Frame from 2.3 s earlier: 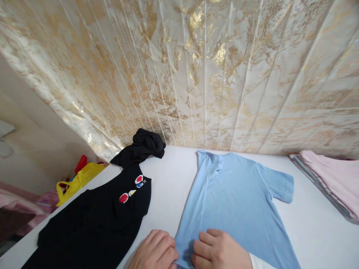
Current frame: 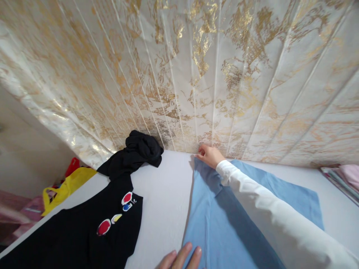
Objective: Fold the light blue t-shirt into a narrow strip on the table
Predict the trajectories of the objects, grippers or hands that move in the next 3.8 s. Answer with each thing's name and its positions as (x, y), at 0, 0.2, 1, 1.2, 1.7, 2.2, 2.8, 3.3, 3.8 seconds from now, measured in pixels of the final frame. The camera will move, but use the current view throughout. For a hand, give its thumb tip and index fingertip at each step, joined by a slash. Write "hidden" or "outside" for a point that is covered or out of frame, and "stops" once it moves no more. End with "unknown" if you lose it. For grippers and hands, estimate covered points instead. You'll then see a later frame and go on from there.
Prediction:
light blue t-shirt: (236, 228) (235, 226) (240, 221) (238, 219) (233, 212) (233, 208) (231, 209) stops
right hand: (197, 155)/(198, 153) (193, 156)/(194, 153) (211, 167)/(207, 160) (212, 163)/(208, 158) (215, 167)/(217, 167) (214, 163)/(215, 162) (211, 172)/(212, 161) (214, 177)/(213, 160) (215, 179)/(212, 161)

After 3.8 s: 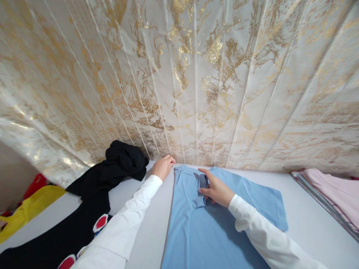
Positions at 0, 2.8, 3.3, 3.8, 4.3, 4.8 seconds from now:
light blue t-shirt: (216, 224) (229, 218) (229, 219) (223, 216) stops
left hand: (172, 163)/(176, 165) (185, 245)/(192, 229) (191, 242)/(189, 204) (183, 165)/(180, 164) (181, 166)/(182, 164) (182, 162)/(183, 164)
right hand: (201, 190)/(198, 171) (182, 184)/(181, 168) (198, 173)/(190, 163) (192, 179)/(186, 178) stops

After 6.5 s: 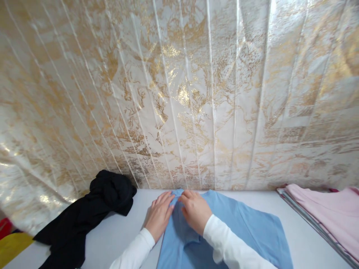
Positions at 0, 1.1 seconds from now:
left hand: (172, 204)/(176, 196) (173, 190)/(175, 192)
right hand: (184, 206)/(179, 203) (173, 259)/(164, 241)

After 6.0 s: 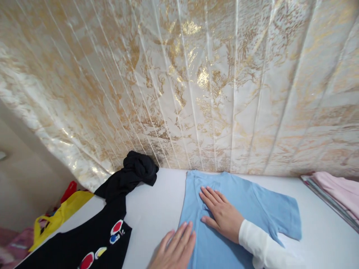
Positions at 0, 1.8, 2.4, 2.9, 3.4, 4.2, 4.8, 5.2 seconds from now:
light blue t-shirt: (230, 228) (230, 228) (230, 228) (243, 239) (227, 230) (230, 238) (230, 238) (231, 232)
right hand: (202, 219)/(199, 194) (221, 207)/(225, 186) (240, 216)/(242, 192) (244, 212)/(247, 191) (245, 214)/(246, 192) (255, 256)/(244, 219) unknown

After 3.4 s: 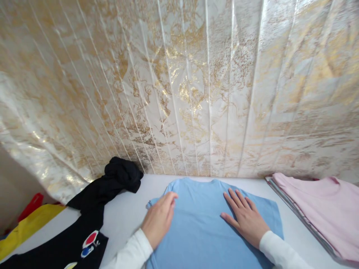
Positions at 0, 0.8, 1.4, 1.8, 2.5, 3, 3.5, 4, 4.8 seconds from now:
light blue t-shirt: (205, 232) (207, 238) (207, 238) (208, 233) (247, 232) (225, 223) (217, 224) (208, 236) (208, 232)
left hand: (170, 205)/(176, 198) outside outside (174, 207)/(177, 210) unknown
right hand: (221, 214)/(224, 194) (226, 252)/(218, 218) unknown

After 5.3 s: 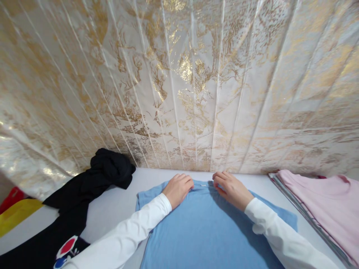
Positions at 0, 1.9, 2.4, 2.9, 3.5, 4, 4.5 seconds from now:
light blue t-shirt: (205, 232) (211, 249) stops
left hand: (191, 188)/(192, 190) outside unknown
right hand: (219, 186)/(216, 189) outside unknown

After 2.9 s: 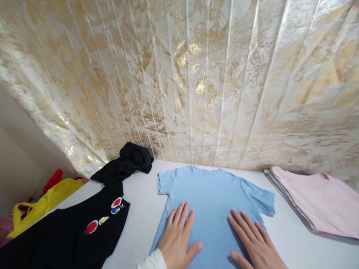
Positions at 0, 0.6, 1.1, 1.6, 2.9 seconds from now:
left hand: (202, 243)/(198, 211) (223, 215)/(231, 203) (257, 205)/(260, 194) (234, 195)/(234, 180) (192, 203)/(187, 184)
right hand: (233, 248)/(228, 217) (239, 262)/(230, 231) unknown

